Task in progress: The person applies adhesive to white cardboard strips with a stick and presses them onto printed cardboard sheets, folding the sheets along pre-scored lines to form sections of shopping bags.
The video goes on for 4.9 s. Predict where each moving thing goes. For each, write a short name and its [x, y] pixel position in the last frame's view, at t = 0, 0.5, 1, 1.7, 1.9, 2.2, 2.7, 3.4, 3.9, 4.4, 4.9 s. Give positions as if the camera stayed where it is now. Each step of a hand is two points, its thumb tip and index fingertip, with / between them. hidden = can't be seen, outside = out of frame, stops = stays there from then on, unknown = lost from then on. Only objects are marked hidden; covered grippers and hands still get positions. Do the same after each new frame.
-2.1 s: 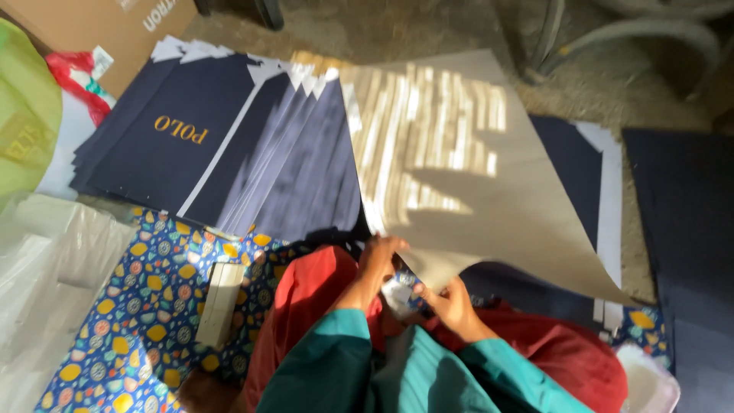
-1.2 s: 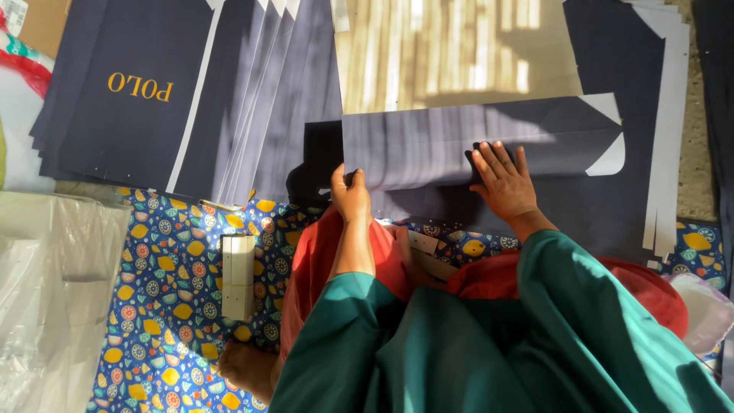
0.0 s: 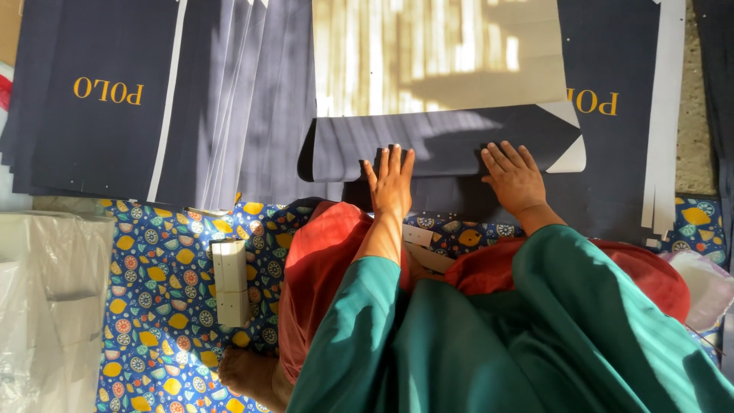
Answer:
navy POLO printed cardboard sheet: [442, 80] [442, 91] [444, 92] [440, 98] [441, 99] [450, 101] [443, 103] [427, 102] [421, 103] [419, 97] [430, 99]
left hand: [398, 185]/[411, 152] [421, 189]/[409, 164] [423, 190]/[408, 165] [431, 196]/[408, 166] [438, 204]/[409, 166] [415, 195]/[410, 165] [340, 189]/[318, 166] [338, 187]/[318, 166] [327, 188]/[301, 167] [317, 170]/[303, 163] [319, 189]/[295, 164]
right hand: [482, 177]/[483, 149] [478, 188]/[480, 161] [459, 180]/[473, 156] [583, 168]/[610, 140] [469, 196]/[477, 161] [435, 207]/[445, 175] [431, 212]/[444, 174] [366, 212]/[352, 192] [355, 205]/[336, 191] [334, 203]/[314, 195] [417, 201]/[407, 184]

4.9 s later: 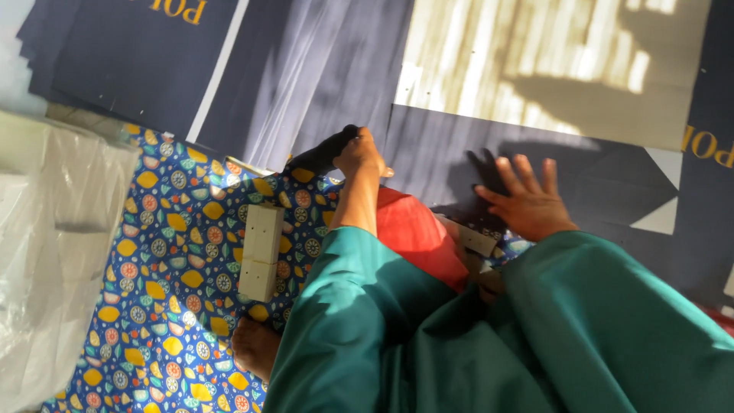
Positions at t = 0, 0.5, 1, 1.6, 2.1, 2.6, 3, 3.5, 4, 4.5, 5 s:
navy POLO printed cardboard sheet: [545, 103] [558, 95] [605, 94] [637, 88] [648, 102] [627, 167] [626, 97] [656, 94] [654, 101] [606, 124] [494, 155]
left hand: [385, 173]/[362, 139] [406, 165]/[383, 143] [440, 159]/[433, 166] [519, 201]/[507, 191] [504, 179]/[486, 165] [417, 150]/[386, 165] [407, 132]/[372, 126] [419, 155]/[409, 142] [432, 162]/[423, 153] [467, 244]/[444, 202] [480, 374]/[449, 301]
right hand: [490, 211]/[481, 189] [619, 250]/[616, 219] [622, 238]/[647, 226] [592, 217]/[591, 224] [558, 231]/[569, 228] outside [674, 228]/[692, 205] [572, 234]/[586, 203] [566, 223]/[581, 196] [534, 248]/[549, 219] [533, 260]/[522, 252]

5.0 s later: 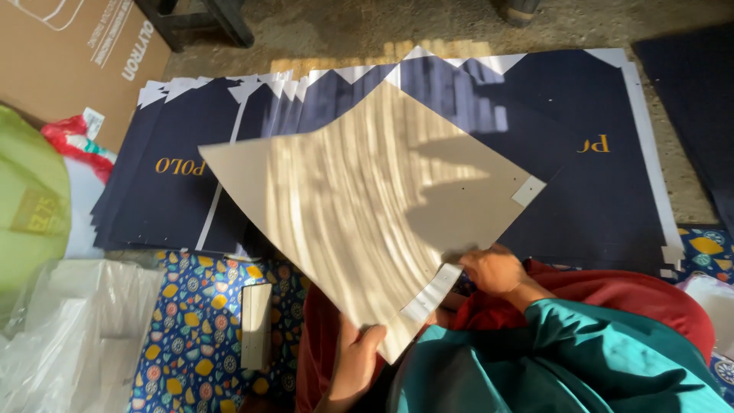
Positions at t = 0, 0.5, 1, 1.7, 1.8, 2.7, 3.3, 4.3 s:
navy POLO printed cardboard sheet: [384, 189] [445, 161] [448, 155] [470, 151] [473, 150] [469, 158] [468, 163] [469, 165]
left hand: [382, 330]/[362, 289] [521, 201]/[515, 161] [358, 197]/[326, 189] [384, 206]/[359, 192] [394, 202]/[376, 183] [447, 234]/[447, 209] [456, 242]/[446, 216] [455, 235]/[446, 215]
right hand: [469, 269]/[462, 267] [561, 219]/[571, 217] [566, 209]/[573, 213] [520, 220]/[522, 188] [520, 220]/[519, 192] [513, 235]/[516, 211] [502, 240]/[515, 218] [554, 236]/[599, 204]

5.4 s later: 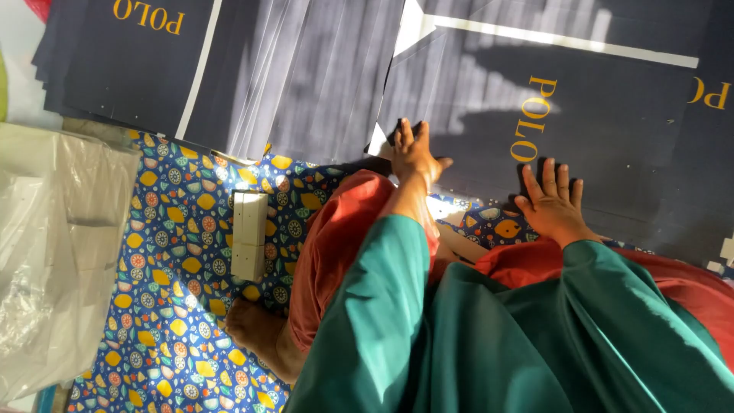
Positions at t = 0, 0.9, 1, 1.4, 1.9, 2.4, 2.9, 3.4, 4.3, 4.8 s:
navy POLO printed cardboard sheet: [533, 98] [543, 98] [543, 98] [547, 96] [541, 96] [527, 94] [506, 87] [469, 76] [367, 36] [252, 40]
left hand: [450, 161]/[423, 123] [382, 160]/[364, 124] [382, 160]/[365, 124] [369, 148]/[364, 124] [367, 155]/[367, 122] [365, 152]/[366, 124] [418, 152]/[412, 137] [446, 181]/[433, 165] [178, 176]/[152, 139] [286, 160]/[279, 133]
right hand: [515, 195]/[526, 165] [421, 167]/[429, 137] [401, 162]/[412, 129] [398, 161]/[432, 115] [535, 193]/[582, 139] [648, 222]/[718, 196] [599, 195]/[637, 185] [508, 208]/[511, 212] [467, 137]/[474, 99] [323, 134]/[320, 132]

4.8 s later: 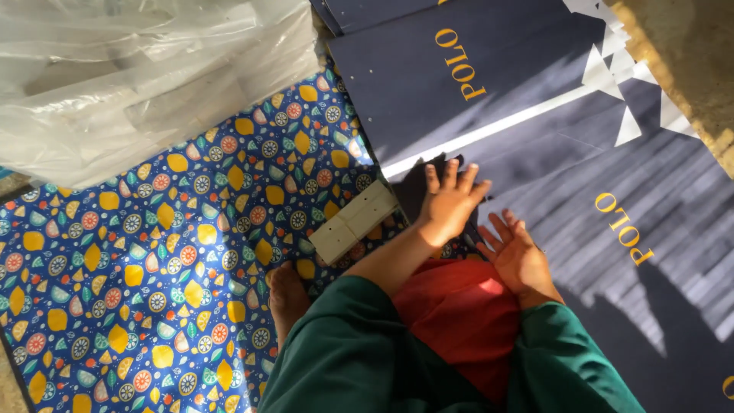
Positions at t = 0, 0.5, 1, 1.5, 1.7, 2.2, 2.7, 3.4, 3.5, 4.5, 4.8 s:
navy POLO printed cardboard sheet: [487, 86] [444, 25] [429, 8] stops
navy POLO printed cardboard sheet: [654, 270] [654, 270] [654, 270] [654, 270] [654, 270] [654, 270] [654, 270] [654, 270] [654, 270] [657, 322] outside
left hand: [468, 207]/[487, 185] [460, 149]/[454, 113] [619, 340]/[640, 313] [594, 396]/[619, 367] [584, 404]/[611, 385] [587, 409]/[619, 398] outside/[607, 396] [582, 405]/[592, 391] [578, 404]/[589, 390] outside/[652, 408] outside
right hand: [522, 220]/[504, 210] [620, 351]/[602, 341] outside outside/[577, 403] outside outside/[541, 412] outside outside outside outside outside

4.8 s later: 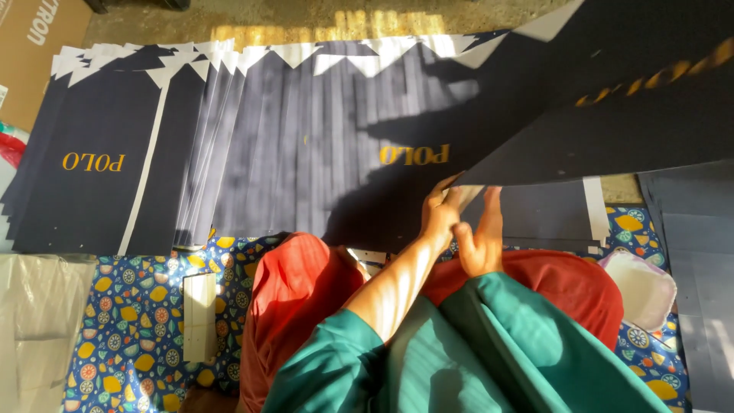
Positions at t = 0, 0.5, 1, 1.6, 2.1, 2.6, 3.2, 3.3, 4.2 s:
navy POLO printed cardboard sheet: [499, 120] [345, 78] [405, 99] [419, 127] [444, 118] [434, 128] [432, 133] [433, 135] [439, 148]
left hand: [469, 188]/[476, 174] [389, 156]/[393, 156] [373, 180]/[375, 176] [387, 208]/[385, 207] [377, 199]/[384, 209] [284, 186]/[280, 184] [287, 193]/[270, 178] [297, 191]/[285, 167] [374, 206]/[375, 192]
right hand: [459, 222]/[499, 190] [424, 241]/[470, 190] [535, 198]/[529, 169] [549, 198]/[572, 188] [563, 188]/[615, 181] [570, 244]/[577, 233] [552, 219]/[571, 203] [499, 191]/[528, 179] [394, 200]/[384, 202]

